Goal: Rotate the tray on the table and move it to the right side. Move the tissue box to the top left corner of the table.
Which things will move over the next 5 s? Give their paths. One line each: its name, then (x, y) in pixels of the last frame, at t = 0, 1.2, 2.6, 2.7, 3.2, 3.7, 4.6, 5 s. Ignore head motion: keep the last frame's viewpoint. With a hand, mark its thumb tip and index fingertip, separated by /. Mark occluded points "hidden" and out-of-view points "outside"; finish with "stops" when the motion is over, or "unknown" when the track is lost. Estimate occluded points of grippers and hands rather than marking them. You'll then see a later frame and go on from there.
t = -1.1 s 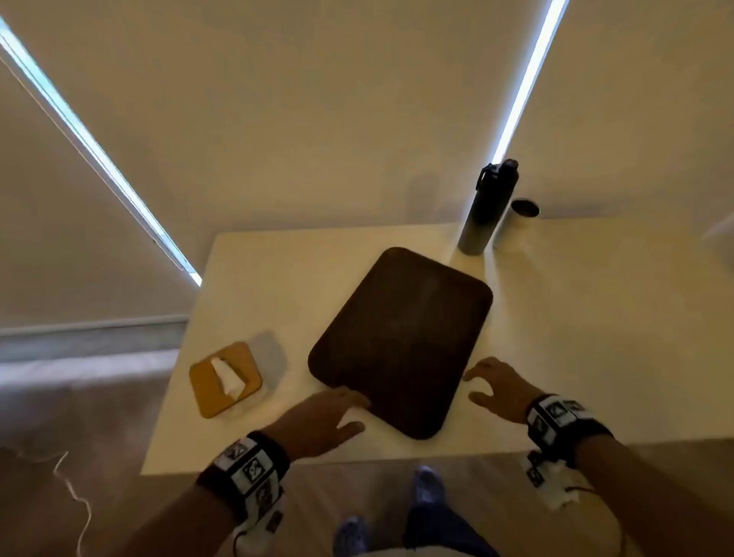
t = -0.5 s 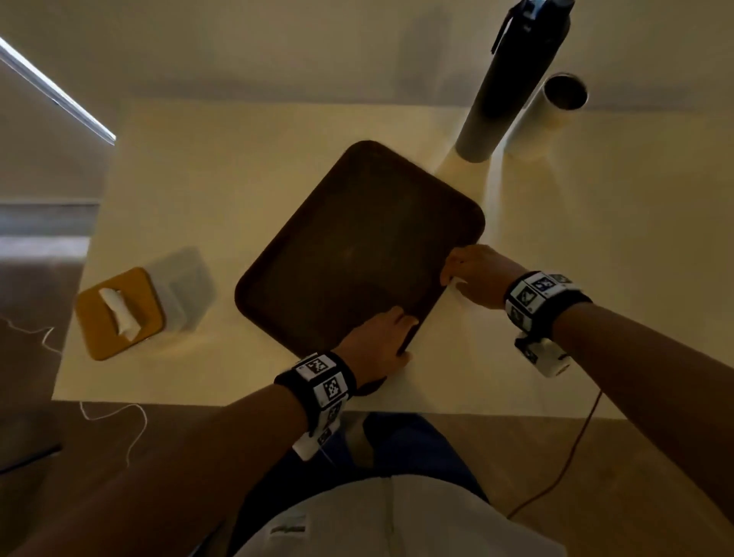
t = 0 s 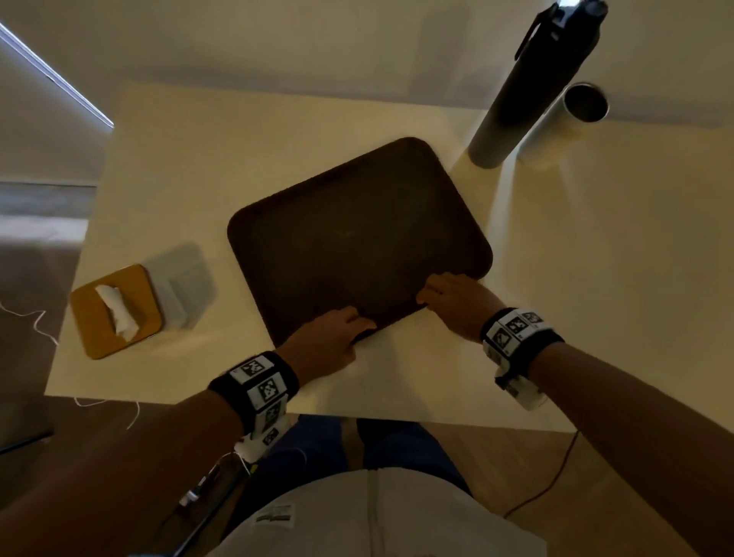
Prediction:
dark brown tray: (359, 246) (346, 213) (347, 183) stops
tissue box with wooden lid: (119, 310) (119, 310) (119, 310) (119, 310) (119, 310) (121, 311) (134, 108) (155, 111)
left hand: (352, 347)/(372, 321) (266, 289)/(225, 252) (203, 254)/(171, 208) (160, 282)/(132, 234) (63, 363)/(70, 279) (78, 343)/(104, 275) (103, 138)/(109, 88) (126, 138)/(133, 92)
right hand: (443, 307)/(421, 299) (407, 292)/(461, 248) (374, 249)/(413, 200) (332, 262)/(358, 210) (146, 355)/(156, 276) (126, 352)/(161, 283) (153, 140)/(177, 89) (169, 139)/(197, 99)

